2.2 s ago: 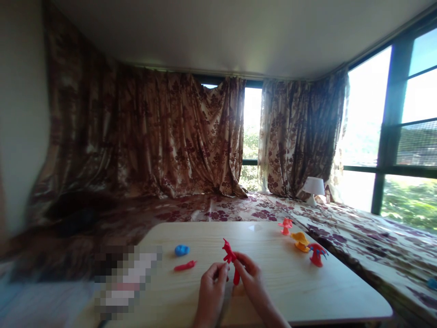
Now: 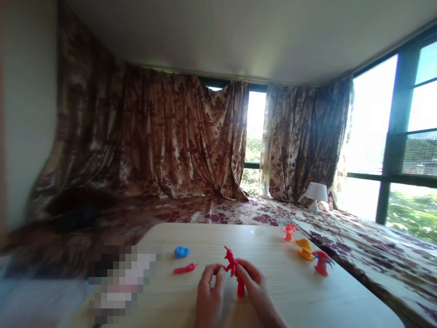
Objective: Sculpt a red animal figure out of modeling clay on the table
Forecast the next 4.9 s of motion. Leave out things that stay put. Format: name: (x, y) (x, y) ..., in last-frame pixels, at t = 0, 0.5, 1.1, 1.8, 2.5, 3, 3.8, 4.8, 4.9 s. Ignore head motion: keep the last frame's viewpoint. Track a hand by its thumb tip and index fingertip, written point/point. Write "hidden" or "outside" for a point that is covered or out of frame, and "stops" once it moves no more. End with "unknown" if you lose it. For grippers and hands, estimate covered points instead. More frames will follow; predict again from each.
left hand: (225, 266)/(228, 269) (231, 270)/(233, 276) (225, 265)/(229, 272) (228, 270)/(229, 268) (228, 263)/(235, 275) (230, 264)/(234, 275) (227, 264)/(233, 277) (230, 270)/(230, 271) (228, 270)/(230, 270)

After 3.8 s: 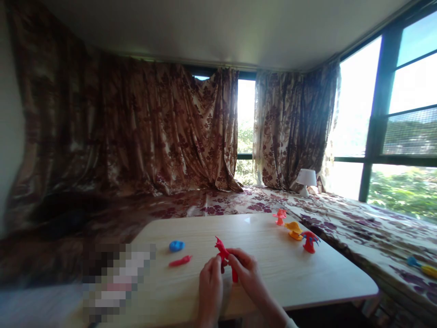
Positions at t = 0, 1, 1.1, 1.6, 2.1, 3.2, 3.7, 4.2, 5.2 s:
red clay animal figure: (226, 255) (226, 253) (225, 255) (226, 255) (230, 253) (228, 261) (229, 243) (223, 250) (225, 250)
left hand: (220, 254)/(227, 264) (224, 258)/(224, 259) (222, 259)/(224, 259) (222, 258)/(225, 261) (220, 258)/(224, 263) (222, 260)/(227, 263) (206, 256)/(209, 254) (203, 257)/(206, 255) (204, 259)/(206, 256)
right hand: (228, 253)/(223, 252) (227, 254)/(222, 253) (227, 255)/(222, 254) (227, 256)/(223, 254) (231, 251)/(227, 250) (228, 255)/(223, 257) (232, 243)/(229, 241) (227, 248)/(223, 247) (246, 262)/(236, 246)

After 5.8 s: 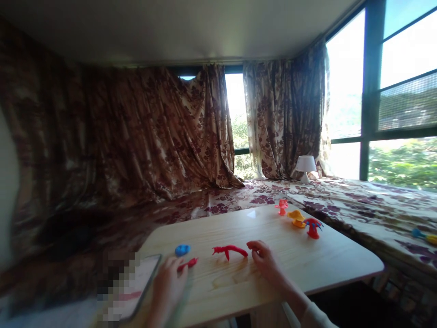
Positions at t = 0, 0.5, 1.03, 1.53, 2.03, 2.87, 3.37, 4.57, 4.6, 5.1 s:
red clay animal figure: (230, 249) (228, 241) (224, 251) (221, 252) (217, 253) (222, 256) (221, 257) (217, 255) (216, 254) (220, 256)
left hand: (183, 264)/(184, 260) (205, 253)/(205, 248) (222, 254)/(222, 249) (216, 253)/(218, 251) (212, 253)/(213, 252) (219, 253)/(221, 252) (217, 254)/(220, 254) (210, 254)/(212, 256) (210, 254)/(212, 256) (214, 255)/(216, 255)
right hand: (254, 252)/(245, 247) (229, 243)/(225, 241) (226, 252)/(223, 249) (223, 259)/(223, 252) (225, 259)/(221, 249) (224, 259)/(220, 261) (224, 258)/(222, 265) (231, 262)/(228, 264) (230, 262)/(227, 263) (228, 260)/(227, 265)

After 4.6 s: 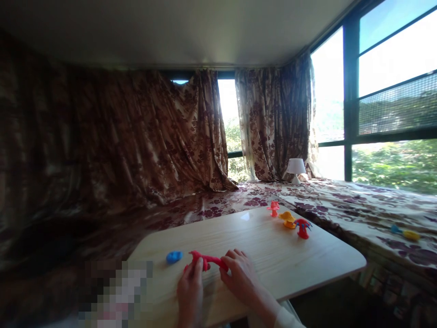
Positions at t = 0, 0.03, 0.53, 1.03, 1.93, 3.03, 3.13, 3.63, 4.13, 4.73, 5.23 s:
red clay animal figure: (210, 260) (209, 259) (212, 261) (215, 259) (219, 259) (217, 263) (218, 263) (219, 261) (220, 261) (217, 261) (209, 259)
right hand: (224, 267)/(221, 269) (223, 267)/(220, 268) (220, 265)/(220, 270) (221, 264)/(220, 271) (220, 256)/(218, 263) (219, 261)/(216, 266) (219, 262)/(216, 266) (220, 259)/(218, 263) (221, 259)/(218, 264) (219, 263)/(217, 255) (219, 262)/(215, 262)

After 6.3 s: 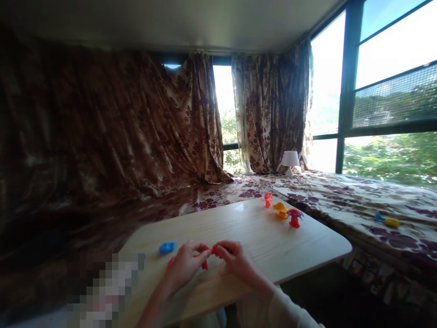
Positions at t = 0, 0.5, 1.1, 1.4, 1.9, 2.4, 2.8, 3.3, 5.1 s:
red clay animal figure: (211, 251) (211, 242) (205, 246) stops
red clay strip: (171, 262) (171, 262) (171, 262) (163, 272) (202, 267) (209, 260) (208, 264) (172, 270) (169, 261)
left hand: (211, 249)/(212, 256) (207, 242)/(209, 243) (192, 233)/(195, 230) (165, 262)/(162, 270) (205, 267)/(210, 262) (207, 265)/(211, 257) (207, 263)/(214, 259) (181, 267)/(184, 263) (199, 258)/(211, 243)
right hand: (216, 248)/(212, 254) (219, 244)/(215, 246) (220, 246)/(216, 240) (224, 241)/(219, 240) (212, 261)/(204, 258) (217, 263)/(207, 263) (214, 262)/(205, 267) (223, 244)/(220, 243) (187, 275)/(176, 259)

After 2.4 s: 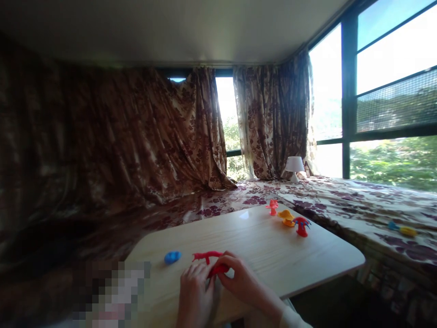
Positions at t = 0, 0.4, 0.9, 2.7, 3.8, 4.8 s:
red clay strip: (216, 271) (215, 274) (180, 280) (176, 271) stops
left hand: (214, 275)/(218, 267) (214, 274)/(220, 270) (187, 277)/(190, 273) (206, 268)/(217, 252) unknown
right hand: (223, 273)/(214, 274) (220, 273)/(212, 277) (230, 254)/(226, 252) (194, 286)/(183, 269) (262, 260)/(254, 253) (247, 262)/(244, 249)

